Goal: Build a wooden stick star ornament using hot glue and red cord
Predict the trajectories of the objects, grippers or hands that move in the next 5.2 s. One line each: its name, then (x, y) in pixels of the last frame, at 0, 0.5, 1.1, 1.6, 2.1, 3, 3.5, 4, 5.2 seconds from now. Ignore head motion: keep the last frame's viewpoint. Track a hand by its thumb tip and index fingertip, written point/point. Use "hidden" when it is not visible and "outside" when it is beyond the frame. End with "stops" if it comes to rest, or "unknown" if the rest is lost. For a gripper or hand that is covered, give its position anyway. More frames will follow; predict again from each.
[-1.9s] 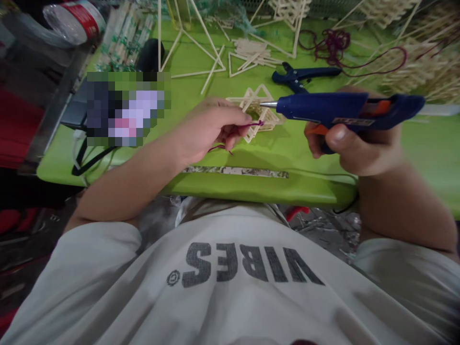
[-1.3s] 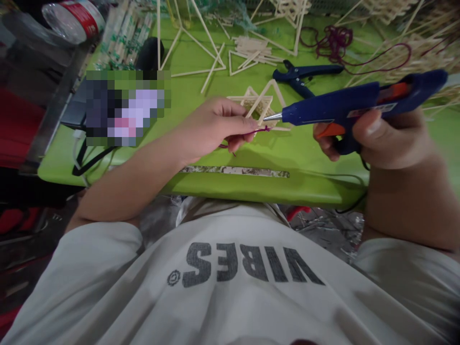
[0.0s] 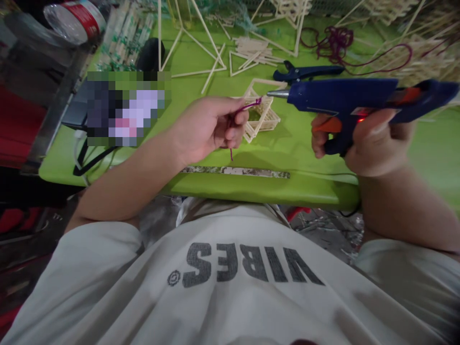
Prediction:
blue hot glue gun: (357, 101) (348, 106) (351, 106) (358, 114) (353, 116) (357, 112) (366, 100) (410, 63) (382, 98)
wooden stick triangle with red cord: (260, 94) (259, 83) (258, 93) (263, 116) (264, 120) (272, 124) (271, 110) (260, 61) (289, 125)
left hand: (250, 96)/(236, 120) (242, 92)/(236, 114) (252, 96)/(238, 126) (257, 116)/(240, 140) (260, 119)/(237, 140) (262, 124)/(244, 146) (264, 114)/(249, 133) (265, 70)/(239, 119) (288, 146)/(267, 132)
right hand: (373, 113)/(323, 113) (340, 127)/(312, 113) (356, 126)/(328, 110) (361, 132)/(337, 130) (355, 133)/(329, 131) (362, 127)/(334, 130) (389, 108)/(349, 110) (421, 78)/(346, 102) (302, 128)/(329, 113)

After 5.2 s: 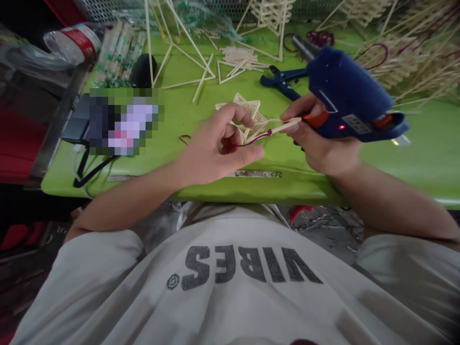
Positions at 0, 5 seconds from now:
wooden stick triangle with red cord: (272, 127) (242, 106)
left hand: (270, 148)/(253, 136) (228, 113)/(226, 121)

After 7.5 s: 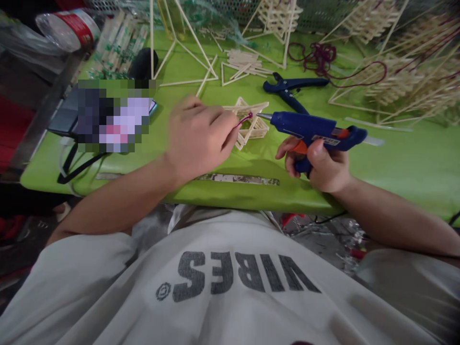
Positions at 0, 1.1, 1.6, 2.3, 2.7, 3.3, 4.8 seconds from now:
blue hot glue gun: (315, 131) (314, 132) (311, 133) (309, 134) (307, 135) (307, 137) hidden
wooden stick triangle with red cord: (250, 120) (251, 121) (252, 120) (251, 120) (250, 119) (251, 120) (254, 132)
left hand: (237, 124)/(229, 135) (240, 123)/(224, 141) (238, 125)/(230, 140) (239, 122)/(231, 140) (239, 126)/(230, 136) (241, 129)/(232, 141) (246, 129)/(237, 135)
right hand: (310, 142)/(287, 150) (306, 143)/(286, 152) (304, 146)/(284, 154) (301, 147)/(282, 154) (300, 149)/(282, 155) (299, 151)/(283, 155) unknown

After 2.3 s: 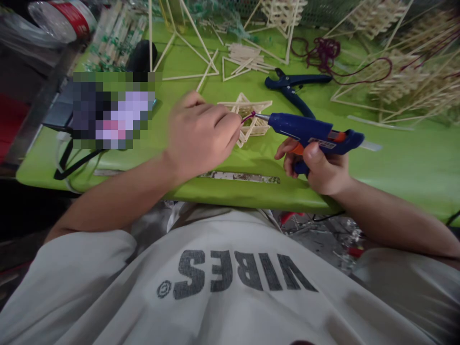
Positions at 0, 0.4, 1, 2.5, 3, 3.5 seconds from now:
blue hot glue gun: (311, 132) (310, 134) (310, 135) hidden hidden (303, 147)
wooden stick triangle with red cord: (252, 117) (252, 116) (252, 117) (256, 129) stops
left hand: (240, 119)/(231, 137) (240, 123)/(231, 134) (242, 126)/(232, 138) (247, 126)/(238, 133) stops

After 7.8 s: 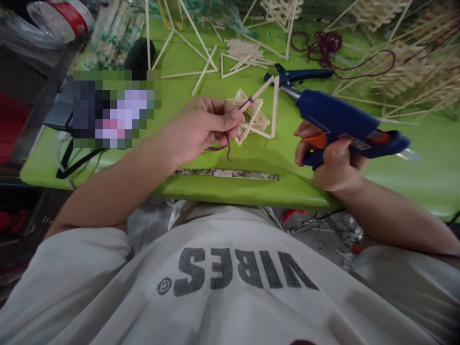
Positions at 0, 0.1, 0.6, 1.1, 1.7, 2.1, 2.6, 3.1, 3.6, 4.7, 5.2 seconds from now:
blue hot glue gun: (344, 123) (370, 111) (336, 145) (335, 143) (343, 132) (364, 105) (373, 54) (334, 96) (317, 119) hidden hidden
wooden stick triangle with red cord: (262, 111) (262, 110) (264, 122) (269, 119) (265, 103) (258, 95) (246, 80) (247, 80) (252, 93) (262, 116) (265, 125)
left hand: (253, 116)/(235, 127) (249, 113)/(240, 126) (250, 124)/(243, 134) (260, 123)/(243, 133) (257, 113)/(241, 121) (248, 100)/(234, 113) (232, 90)/(223, 100) (235, 89)/(220, 101) (240, 91)/(222, 107) (259, 118)/(236, 125) (259, 125)/(239, 132)
right hand: (351, 138)/(309, 134) (370, 127)/(311, 132) (329, 162)/(290, 153) (326, 161)/(289, 149) (340, 152)/(302, 143) (358, 130)/(315, 127) (377, 59)/(374, 68) (329, 102)/(341, 87) (315, 120)/(324, 116) (274, 124)/(280, 121) (270, 128)/(286, 121)

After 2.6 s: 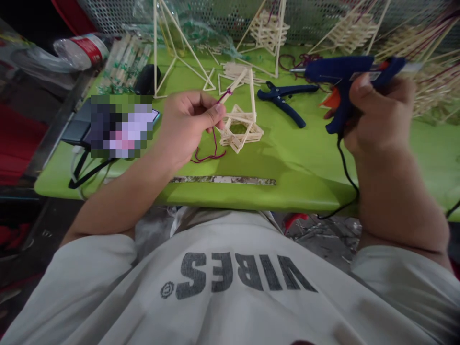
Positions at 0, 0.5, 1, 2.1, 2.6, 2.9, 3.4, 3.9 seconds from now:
blue hot glue gun: (346, 75) (321, 107) (307, 128) hidden hidden hidden hidden hidden
wooden stick triangle with red cord: (240, 99) (241, 98) (246, 109) (255, 128) (258, 135) (257, 140) (259, 144) (257, 135)
left hand: (228, 107)/(221, 115) (230, 106)/(218, 116) (235, 108)/(220, 121) (252, 130)/(233, 136) (252, 136)/(235, 142) (255, 139)/(237, 144) (255, 144)/(236, 146) (250, 135)/(233, 140)
right hand: (349, 80)/(350, 85) (317, 113)/(326, 100) (306, 129)/(314, 125) (265, 135)/(270, 132) (261, 138)/(275, 132) (259, 143)/(276, 138) (263, 144)/(279, 147) (266, 132)/(273, 142)

